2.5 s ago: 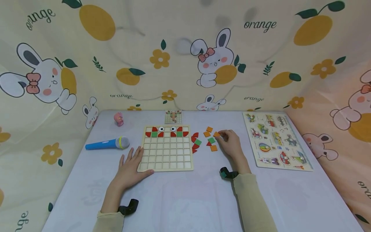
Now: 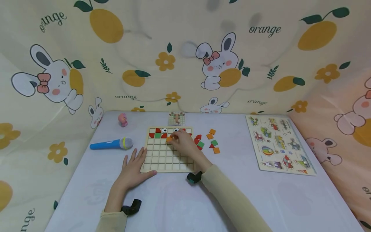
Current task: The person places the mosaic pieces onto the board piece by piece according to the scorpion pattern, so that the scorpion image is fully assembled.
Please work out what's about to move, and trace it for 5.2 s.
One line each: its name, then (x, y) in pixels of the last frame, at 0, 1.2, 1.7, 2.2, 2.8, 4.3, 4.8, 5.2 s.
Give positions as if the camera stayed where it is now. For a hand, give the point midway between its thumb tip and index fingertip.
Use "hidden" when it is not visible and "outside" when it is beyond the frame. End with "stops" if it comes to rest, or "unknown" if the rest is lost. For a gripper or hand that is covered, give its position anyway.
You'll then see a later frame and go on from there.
orange square tile: (169, 139) (163, 139) (196, 134) (220, 135) hidden (219, 137) stops
green square tile: (214, 142) (214, 142) (214, 142) (214, 142) (215, 142) (164, 141) stops
right hand: (173, 140) (166, 140) (200, 133) (221, 137) (218, 141) (167, 142) stops

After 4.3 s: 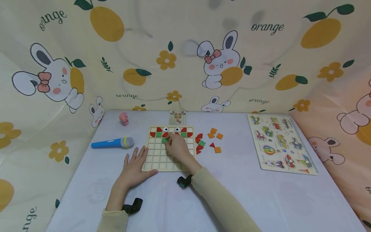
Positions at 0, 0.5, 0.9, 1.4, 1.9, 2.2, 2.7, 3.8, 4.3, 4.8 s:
red quarter-circle tile: (199, 148) (199, 148) (199, 148) (199, 148) (199, 148) (199, 148) (200, 148) (181, 145) (164, 147) (164, 145)
right hand: (168, 141) (168, 140) (169, 139) (207, 139) (215, 145) (215, 144) (204, 148) (185, 146) (168, 147) (167, 146)

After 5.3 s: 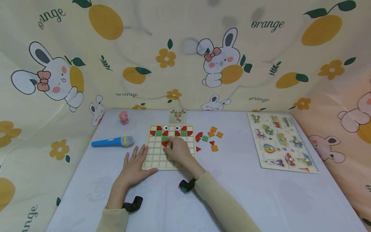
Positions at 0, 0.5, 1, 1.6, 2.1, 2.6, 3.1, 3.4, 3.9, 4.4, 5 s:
green square tile: (205, 139) (205, 139) (205, 139) (205, 139) (205, 139) (206, 138) (193, 139) (180, 138) stops
right hand: (167, 145) (200, 137) (221, 135) (222, 135) (222, 135) (208, 139) (196, 140) (183, 138) (180, 139) (181, 139) (198, 132)

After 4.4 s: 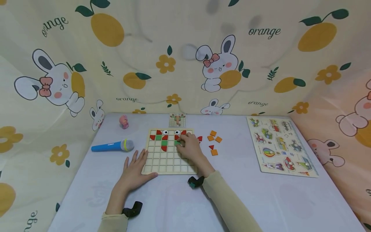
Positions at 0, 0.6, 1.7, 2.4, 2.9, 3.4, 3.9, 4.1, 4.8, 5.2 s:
red quarter-circle tile: (200, 139) hidden (201, 139) (201, 139) (202, 138) (178, 146) (177, 148) stops
right hand: (180, 143) (198, 135) (206, 138) (204, 140) (204, 140) (181, 147) (179, 149) (179, 149) (178, 149) (180, 145)

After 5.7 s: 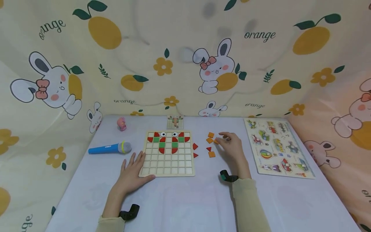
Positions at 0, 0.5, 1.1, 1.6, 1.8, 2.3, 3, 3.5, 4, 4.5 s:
orange square tile: (217, 141) (217, 141) (215, 137) (180, 140) (173, 142) (169, 140) stops
right hand: (221, 136) (221, 142) (219, 137) (184, 141) (177, 142) (173, 139) (172, 140) (172, 139) (186, 132) (214, 128)

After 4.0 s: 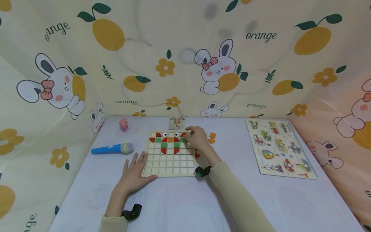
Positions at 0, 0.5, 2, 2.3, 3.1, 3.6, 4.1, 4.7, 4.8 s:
orange square tile: (213, 135) (213, 135) (212, 134) (189, 140) (171, 145) stops
right hand: (188, 133) (215, 129) (214, 135) (192, 140) (174, 145) (173, 145) (174, 144) (210, 139) (214, 139)

